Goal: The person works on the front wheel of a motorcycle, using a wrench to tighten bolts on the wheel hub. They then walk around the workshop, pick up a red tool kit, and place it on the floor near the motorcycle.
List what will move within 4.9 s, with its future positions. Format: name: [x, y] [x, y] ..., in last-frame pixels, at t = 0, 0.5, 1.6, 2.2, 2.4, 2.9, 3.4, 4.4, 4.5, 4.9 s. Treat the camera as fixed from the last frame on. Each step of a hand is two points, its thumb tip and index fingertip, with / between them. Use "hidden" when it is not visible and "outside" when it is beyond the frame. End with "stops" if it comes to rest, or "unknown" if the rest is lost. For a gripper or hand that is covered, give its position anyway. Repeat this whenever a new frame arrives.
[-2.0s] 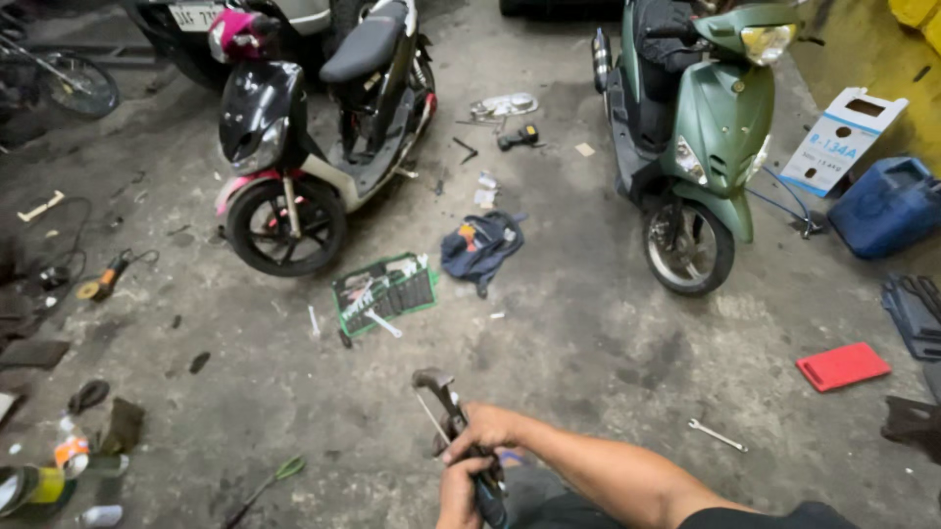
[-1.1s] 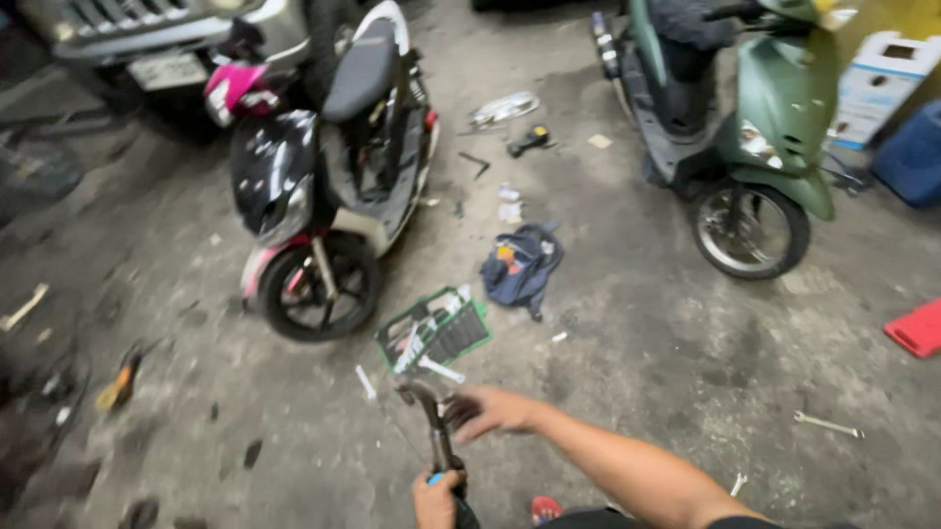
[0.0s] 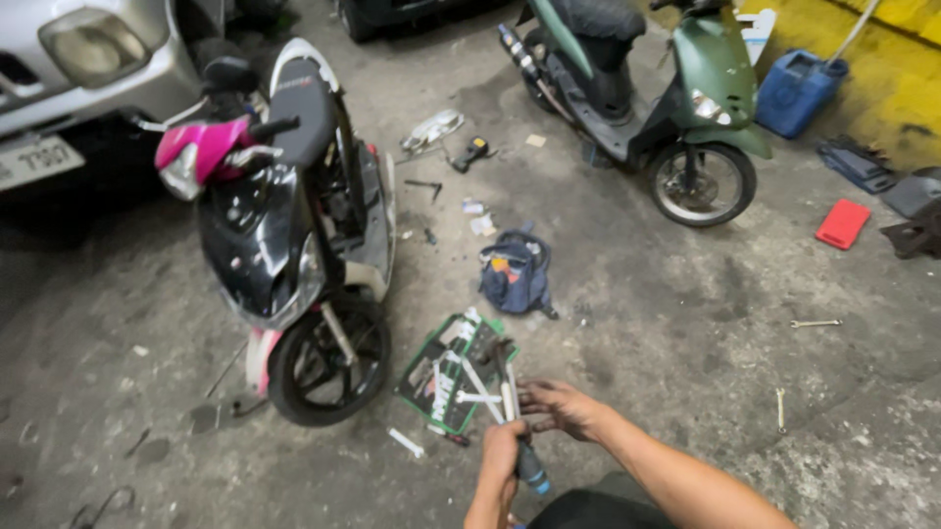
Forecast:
hammer bundled with blue screwdriver and wrench: [515, 416] [516, 402] [625, 352] [580, 370] [555, 376] [506, 429] [409, 408] [492, 419] [495, 416] [489, 428]
left hand: [521, 429]/[524, 438] [531, 418]/[533, 420] [568, 398]/[552, 407] [497, 419]/[494, 427] [448, 437]/[451, 444] [317, 499]/[327, 506] [289, 442]/[293, 460] [283, 388]/[291, 371] [296, 384]/[301, 365] [344, 376]/[333, 356]
right hand: [529, 388]/[517, 385] [502, 404]/[506, 384] [594, 325]/[590, 336] [551, 347]/[549, 358] [532, 348]/[529, 360] [506, 391]/[501, 403] [418, 381]/[417, 394] [498, 425]/[509, 418] [503, 425]/[511, 417] [461, 385]/[467, 373]

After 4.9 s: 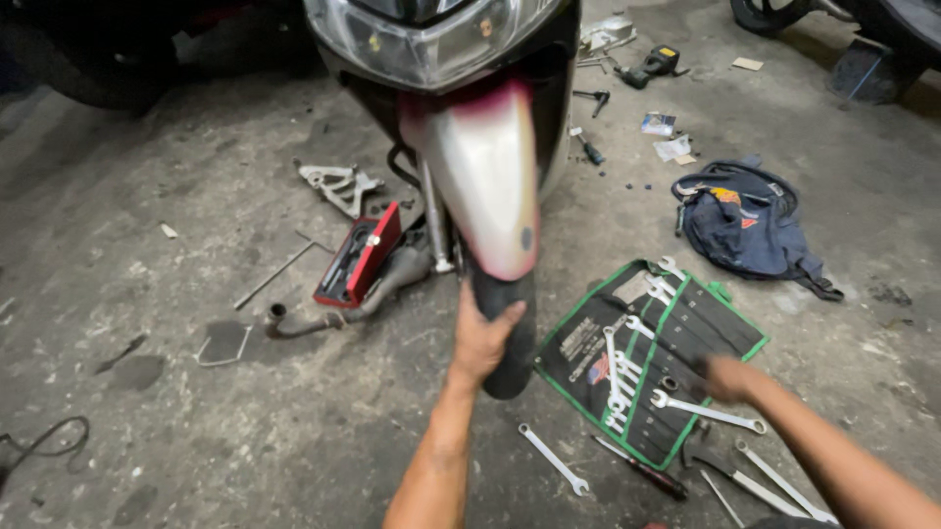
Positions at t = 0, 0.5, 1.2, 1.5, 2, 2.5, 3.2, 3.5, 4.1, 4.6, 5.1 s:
front wheel of black and pink scooter: [500, 287] [505, 273] [502, 288] [515, 281] [523, 280] [527, 279] [528, 279] [528, 280] [530, 278] [530, 280] [537, 277]
left hand: [520, 306]/[491, 267] [514, 330]/[506, 304] [445, 236]/[437, 234] [450, 241]/[441, 234] [454, 239]/[449, 237] [458, 239]/[451, 238] [460, 235]/[452, 239] [464, 237]/[449, 240] [466, 238]/[451, 242] [470, 239]/[448, 241] [467, 234]/[456, 240]
right hand: [679, 384]/[684, 365] [534, 188]/[514, 187] [527, 302]/[527, 274] [595, 437]/[579, 401] [587, 397]/[587, 380] [590, 392]/[592, 376] [586, 378]/[578, 358] [588, 358]/[590, 340] [570, 287]/[573, 275] [573, 254]/[576, 219] [580, 247]/[576, 224]

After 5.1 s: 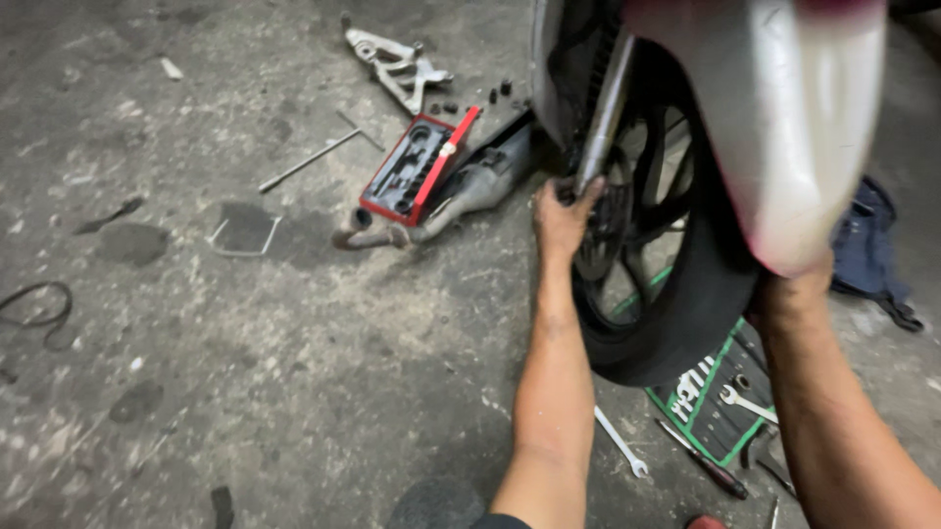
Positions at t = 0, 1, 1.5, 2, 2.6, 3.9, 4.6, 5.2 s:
front wheel of black and pink scooter: [662, 242] [657, 284] [657, 286] [660, 285] [662, 260] [682, 259] [689, 231] [675, 222]
left hand: [612, 171]/[580, 174] [604, 185]/[587, 180] [602, 188]/[579, 185] [601, 190]/[580, 184] [592, 166]/[581, 178] [563, 171]/[587, 173] [572, 176]/[592, 197] [618, 219]/[602, 204]
right hand: [779, 226]/[759, 195] [758, 237]/[741, 217] [775, 232]/[749, 214] [769, 236]/[747, 212] [619, 455]/[627, 428] [614, 462]/[632, 432] [743, 371]/[741, 391] [871, 335]/[852, 298]

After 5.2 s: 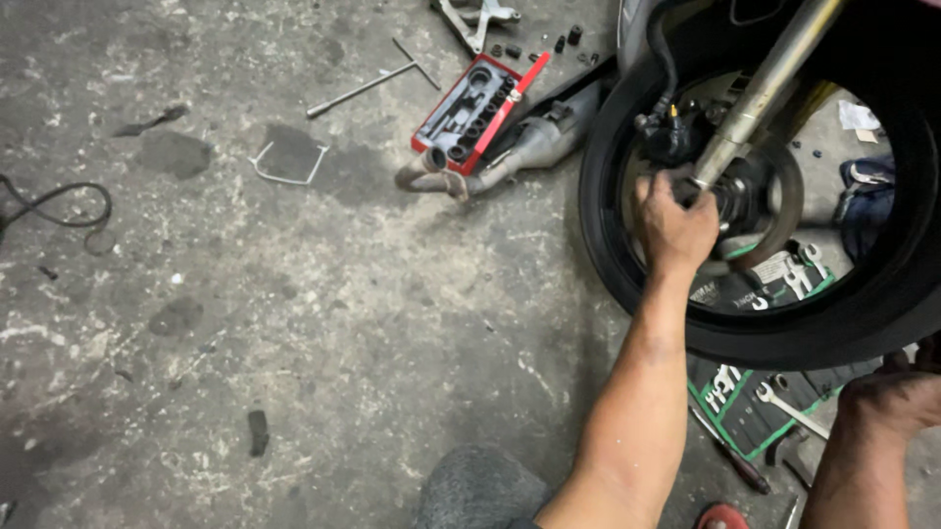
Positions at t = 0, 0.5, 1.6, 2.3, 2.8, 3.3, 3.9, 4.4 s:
front wheel of black and pink scooter: [765, 203] [746, 198] [746, 200] [828, 208] outside [733, 278] [699, 261] [761, 302]
slim silver combination wrench: [742, 363] [742, 363] [742, 363] [742, 363] [742, 363] [742, 363] [742, 363] [704, 392]
left hand: [706, 191]/[690, 171] [700, 191]/[684, 173] [691, 196]/[677, 176] [694, 185]/[679, 178] [931, 361]/[827, 266] [651, 393]/[650, 315] [634, 397]/[614, 346] [692, 375]/[628, 312]
right hand: outside [905, 335]/[892, 287] [892, 281]/[895, 248] [600, 388]/[600, 372] [832, 417]/[831, 400] [797, 448]/[797, 443] [699, 385]/[708, 377] [673, 416]/[670, 399]

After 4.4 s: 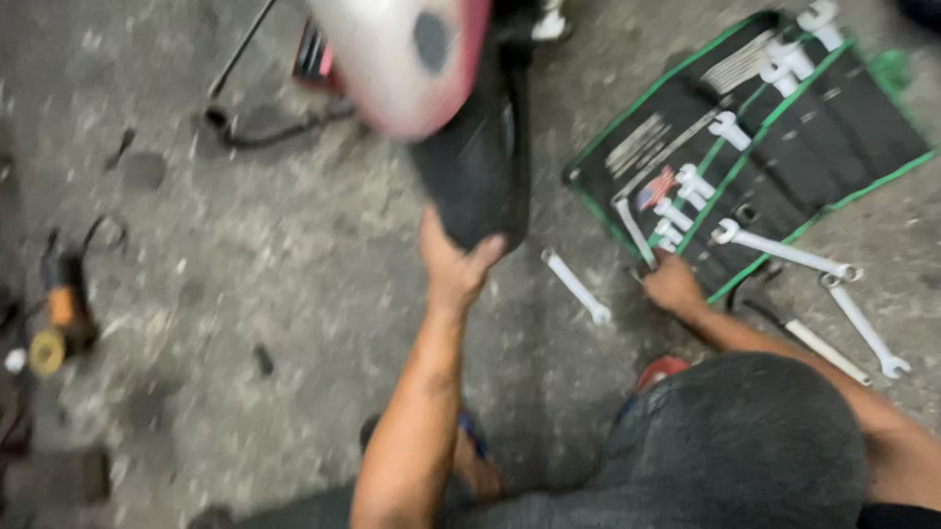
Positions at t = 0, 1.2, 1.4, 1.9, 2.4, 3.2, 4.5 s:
front wheel of black and pink scooter: [473, 140] [443, 122] stops
silver combination wrench: [576, 287] [661, 196] [714, 140] [537, 162] [627, 175] [617, 76] [600, 94]
slim silver combination wrench: [637, 235] [471, 199] [442, 145] [420, 37] [417, 39] [421, 37] [422, 57]
left hand: [501, 234]/[449, 181] [526, 177]/[561, 150] [494, 111]/[536, 119] [433, 3]/[440, 7] outside/[452, 16] outside [442, 32]/[421, 6]
right hand: [637, 265]/[641, 247] [682, 247]/[676, 233] [669, 162]/[666, 133] [559, 193]/[499, 101] [613, 194]/[587, 157] [598, 104]/[613, 84] [587, 80]/[604, 45]

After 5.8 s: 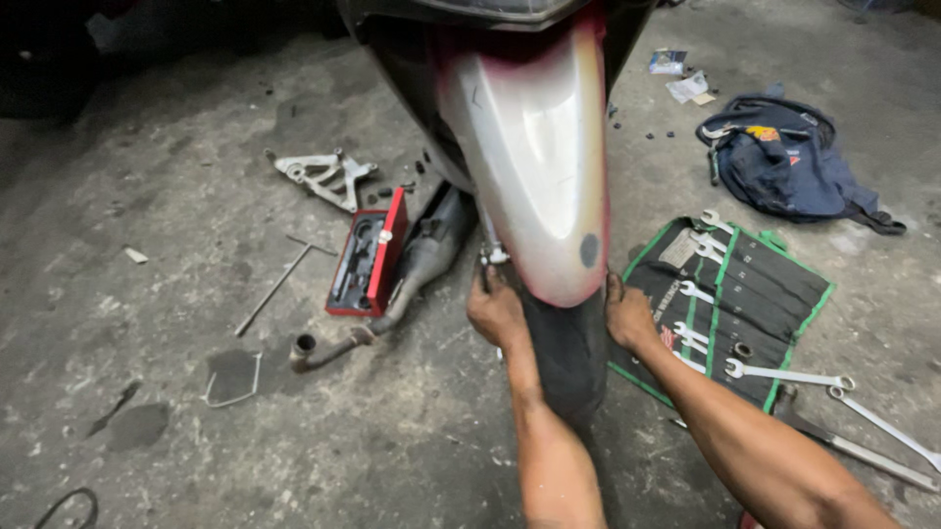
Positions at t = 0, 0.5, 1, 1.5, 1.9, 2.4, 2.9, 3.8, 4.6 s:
silver combination wrench: [613, 287] [632, 293] [637, 309] [635, 239] [599, 247] [617, 254] stops
slim silver combination wrench: [487, 273] [470, 283] [472, 284] [477, 287] [467, 260] [476, 233] [482, 248] stops
left hand: [492, 268]/[480, 261] [475, 275]/[462, 270] [469, 272]/[456, 267] [472, 270]/[460, 264] [472, 225]/[464, 208] [495, 207]/[480, 194] [519, 226]/[494, 215] [514, 226]/[487, 218] [513, 227]/[488, 209]
right hand: [612, 263]/[610, 285] [634, 260]/[623, 300] [644, 274]/[641, 310] [612, 236]/[601, 262] [584, 257]/[589, 278] [601, 265]/[591, 282] [598, 272]/[600, 293] [605, 265]/[607, 288] [601, 276]/[596, 293]

